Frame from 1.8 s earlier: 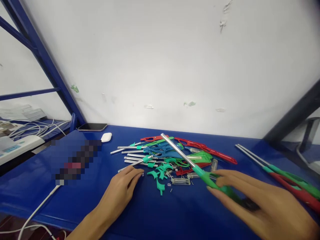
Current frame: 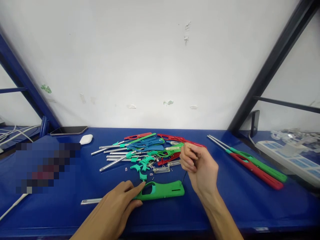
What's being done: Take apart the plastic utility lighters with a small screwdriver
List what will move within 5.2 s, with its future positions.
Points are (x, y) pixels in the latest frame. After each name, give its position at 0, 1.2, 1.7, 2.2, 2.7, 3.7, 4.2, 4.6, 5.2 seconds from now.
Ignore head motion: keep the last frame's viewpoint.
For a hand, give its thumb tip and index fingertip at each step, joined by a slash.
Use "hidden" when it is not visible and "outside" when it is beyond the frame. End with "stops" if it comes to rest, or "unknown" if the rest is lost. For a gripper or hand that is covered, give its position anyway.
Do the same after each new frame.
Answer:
green utility lighter: (153, 191) (155, 190) (155, 192) (155, 189) (159, 187) stops
small red-handled screwdriver: (186, 173) (187, 173) (185, 167) (190, 167) (193, 169) (190, 167) (190, 165) (188, 164) (188, 162)
left hand: (139, 194)/(147, 183) (137, 193)/(147, 183) (136, 196)/(145, 183) (142, 192)/(145, 180) (150, 188)/(151, 172) (150, 189)/(150, 175) (151, 188)/(150, 176) stops
right hand: (189, 144)/(196, 160) (192, 143)/(196, 158) (179, 161)/(176, 156) (182, 159)/(182, 164) (185, 161)/(185, 163) (183, 161)/(184, 164) (187, 154)/(179, 152) (186, 154)/(179, 153) (185, 153)/(176, 149)

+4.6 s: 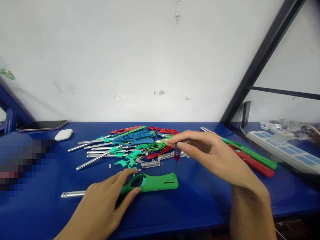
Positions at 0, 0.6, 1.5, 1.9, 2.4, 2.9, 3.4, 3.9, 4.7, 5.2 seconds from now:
small red-handled screwdriver: (177, 156) (177, 154) (178, 156) (179, 155) (178, 154) (177, 154) (177, 154) (176, 150) (181, 167) (180, 166)
right hand: (174, 144)/(166, 143) (173, 143)/(164, 139) (173, 146)/(169, 146) (174, 145)/(168, 144) (176, 143)/(168, 139) (172, 151)/(172, 150) (175, 148)/(170, 143) (171, 152)/(166, 147) (169, 170)/(179, 179) (173, 168)/(174, 174)

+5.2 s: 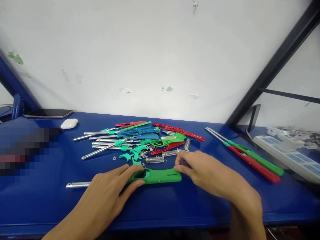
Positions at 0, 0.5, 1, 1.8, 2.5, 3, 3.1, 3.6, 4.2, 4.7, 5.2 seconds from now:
left hand: (141, 178)/(144, 169) (142, 181)/(141, 181) (143, 180)/(143, 178) (142, 180)/(143, 184) (141, 178)/(141, 184) (142, 179)/(143, 180) (142, 179)/(143, 180) (142, 179)/(143, 179) (141, 181)/(142, 180) (142, 180)/(143, 179) (142, 181)/(144, 173)
right hand: (178, 165)/(178, 172) (176, 161)/(179, 169) (177, 166)/(178, 170) (178, 166)/(180, 171) (177, 161)/(178, 167) (176, 159)/(178, 165) (178, 154)/(180, 161) (178, 150)/(179, 157) (179, 155)/(179, 161) (181, 154)/(181, 165) (170, 150)/(177, 162)

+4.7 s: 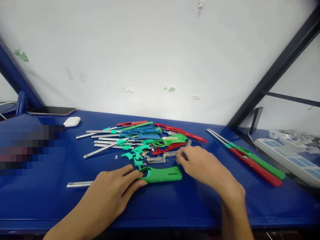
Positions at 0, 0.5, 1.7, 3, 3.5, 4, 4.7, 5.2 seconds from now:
green utility lighter: (153, 175) (154, 175) (142, 173) (152, 193) (156, 194) (158, 196) (156, 195) (158, 200)
green lighter casing half: hidden hidden (170, 166) (186, 165) (188, 170) (179, 173) stops
left hand: (143, 179)/(144, 178) (143, 181)/(145, 173) (133, 181)/(140, 164) (135, 185)/(146, 160) (135, 187)/(147, 186) (139, 186)/(150, 191) (139, 178)/(148, 166) (146, 188)/(153, 193)
right hand: (182, 155)/(182, 165) (172, 150)/(178, 162) (174, 169)/(168, 161) (186, 173)/(187, 165) (189, 169)/(186, 157) (173, 202)/(169, 188) (171, 182)/(169, 187) (167, 183)/(166, 189)

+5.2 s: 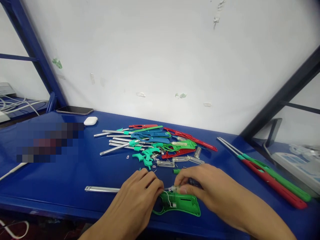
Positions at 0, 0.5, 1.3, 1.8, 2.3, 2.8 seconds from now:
clear fuel tank: (179, 189) (177, 181) (171, 179) (171, 173) (169, 178) (169, 178)
left hand: (156, 189)/(162, 195) (161, 189)/(168, 175) (154, 176)/(158, 184) (147, 170)/(158, 169) (130, 191)/(140, 198) (138, 190)/(153, 181)
right hand: (177, 187)/(176, 193) (179, 181)/(178, 182) (167, 178)/(162, 182) (172, 168)/(167, 165) (182, 215)/(177, 197) (179, 211)/(180, 196)

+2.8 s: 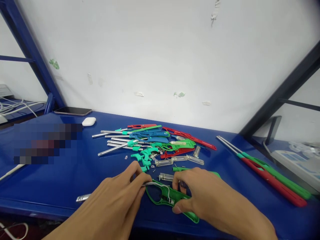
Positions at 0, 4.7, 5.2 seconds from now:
green utility lighter: (166, 197) (180, 127) (180, 127)
right hand: (178, 211)/(179, 195) (225, 187)/(207, 189) (226, 180)/(214, 183)

